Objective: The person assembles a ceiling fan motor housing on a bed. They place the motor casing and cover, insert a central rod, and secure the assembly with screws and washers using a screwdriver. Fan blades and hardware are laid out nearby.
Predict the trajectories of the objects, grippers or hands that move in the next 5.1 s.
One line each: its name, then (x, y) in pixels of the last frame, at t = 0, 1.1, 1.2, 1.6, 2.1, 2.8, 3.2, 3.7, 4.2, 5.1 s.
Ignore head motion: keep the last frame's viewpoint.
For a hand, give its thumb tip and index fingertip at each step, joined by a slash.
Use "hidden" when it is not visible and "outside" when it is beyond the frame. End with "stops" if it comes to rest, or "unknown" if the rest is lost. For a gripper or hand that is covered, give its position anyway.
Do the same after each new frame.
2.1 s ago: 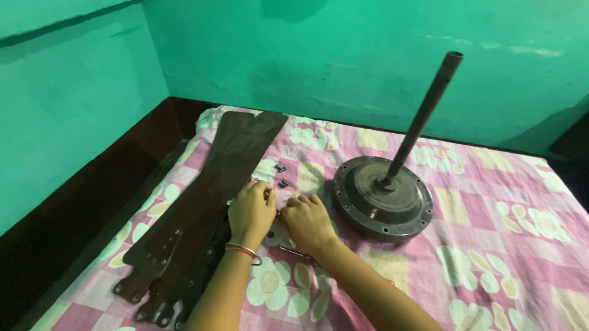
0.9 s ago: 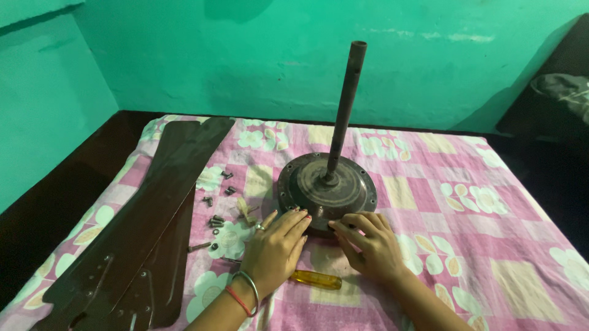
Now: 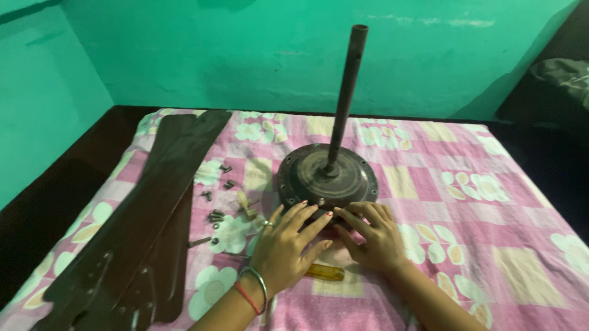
small dark metal screw: hidden hidden hidden hidden (215, 210) (273, 192) (327, 201) (332, 211) stops
left hand: (325, 243)/(326, 213) (221, 196)/(220, 194) (212, 203)/(210, 202) (216, 211)/(213, 207) (218, 204)/(214, 205) (271, 198)/(273, 189) (324, 205)/(325, 197) (331, 212)/(330, 203) stops
right hand: (339, 228)/(337, 207) (333, 231)/(348, 182) (326, 232)/(334, 185) (243, 235)/(236, 219) (219, 217)/(218, 214) (280, 203)/(280, 190) (357, 196)/(353, 179) (359, 199)/(356, 174) stops

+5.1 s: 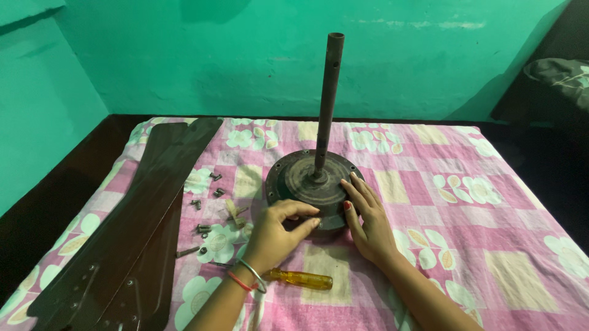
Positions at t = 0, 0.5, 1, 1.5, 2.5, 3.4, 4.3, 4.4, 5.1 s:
yellow-handled screwdriver: (285, 277) (283, 276) (365, 205) (372, 180) (355, 172) (353, 173) (346, 174) stops
left hand: (314, 222)/(314, 213) (301, 225)/(298, 216) (313, 230)/(309, 214) (323, 231)/(316, 217) (323, 226)/(318, 218) (324, 227)/(320, 217) (323, 226)/(321, 220) (323, 226)/(321, 220) (325, 225)/(320, 212)
right hand: (347, 204)/(344, 181) (316, 291)/(322, 271) (390, 188)/(389, 166) (385, 163)/(407, 130) (351, 177)/(389, 116) (345, 178)/(382, 119) (342, 177)/(367, 121) stops

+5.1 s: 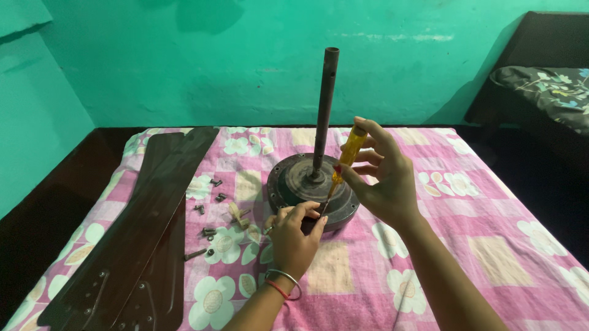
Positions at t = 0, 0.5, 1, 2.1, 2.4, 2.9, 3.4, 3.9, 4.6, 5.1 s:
yellow-handled screwdriver: (342, 166) (342, 166) (341, 167) (332, 169) (329, 172) (327, 173) stops
right hand: (340, 169)/(359, 120) (342, 168)/(357, 119) (339, 166)/(355, 121) (331, 161)/(339, 122) (325, 159)/(334, 123) (327, 158)/(330, 122) (325, 164)/(326, 123) (319, 162)/(323, 121) (326, 163)/(327, 123) (319, 166)/(323, 124)

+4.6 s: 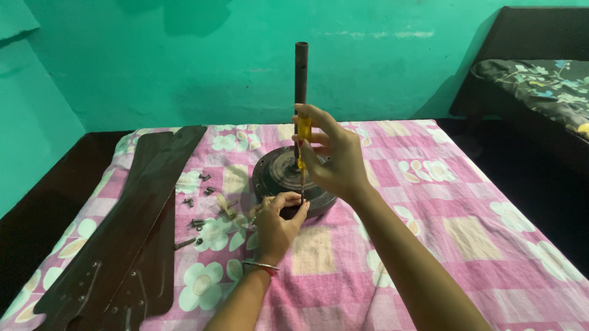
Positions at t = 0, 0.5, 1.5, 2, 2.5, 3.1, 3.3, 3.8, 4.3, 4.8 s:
left hand: (307, 205)/(300, 198) (307, 204)/(300, 198) (305, 204)/(300, 197) (305, 204)/(300, 197) (305, 205)/(299, 197) (311, 209)/(297, 194) (311, 209)/(296, 191) (310, 209)/(293, 189) stops
right hand: (300, 142)/(298, 103) (294, 146)/(295, 105) (299, 141)/(299, 103) (295, 142)/(298, 105) (301, 143)/(298, 104) (298, 146)/(295, 105) (301, 146)/(301, 105) (301, 148)/(303, 100) (302, 150)/(302, 105) (305, 154)/(308, 109)

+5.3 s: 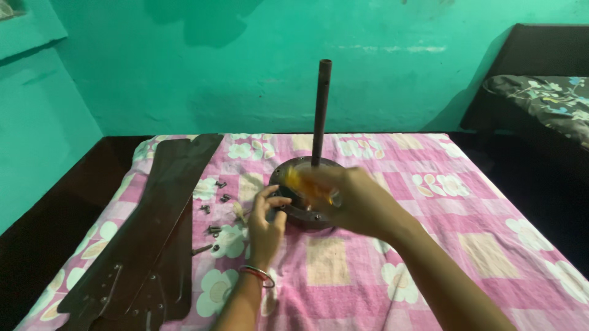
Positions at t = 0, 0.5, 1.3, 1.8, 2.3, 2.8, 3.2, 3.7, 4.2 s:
yellow-handled screwdriver: (308, 188) (291, 255) (314, 259) stops
left hand: (281, 214)/(276, 187) (265, 206)/(270, 194) (284, 218)/(285, 212) (276, 215)/(285, 200) (287, 227)/(292, 210) (285, 225)/(290, 208) (297, 230)/(299, 215) (312, 225)/(301, 214) (170, 188)/(190, 191)
right hand: (313, 201)/(307, 185) (297, 254)/(291, 244) (310, 229)/(300, 211) (322, 229)/(325, 211) (317, 231)/(311, 211) (326, 233)/(323, 209) (332, 228)/(326, 209) (332, 227)/(331, 208) (230, 223)/(226, 222)

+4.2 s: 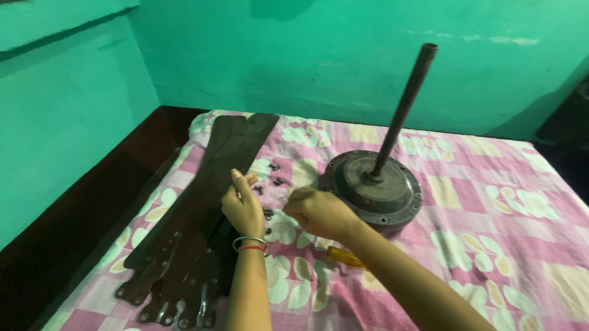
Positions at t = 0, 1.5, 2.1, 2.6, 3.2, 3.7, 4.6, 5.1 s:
yellow-handled screwdriver: (350, 259) (350, 259) (350, 259) (350, 259) (350, 259) (350, 259) (350, 259) (379, 265)
small dark metal screw: hidden hidden hidden hidden hidden hidden (317, 183) (387, 204)
left hand: (237, 171)/(253, 175) (352, 201)/(346, 180) (353, 200)/(348, 183) (353, 200)/(348, 183) (353, 200)/(348, 182) (275, 171)/(276, 170) (299, 178)/(297, 177) (352, 271)/(350, 252)
right hand: (291, 214)/(287, 212) (395, 220)/(390, 212) (395, 228)/(387, 219) (394, 228)/(384, 218) (394, 227)/(386, 212) (317, 209)/(311, 201) (324, 191)/(320, 181) (392, 208)/(389, 197)

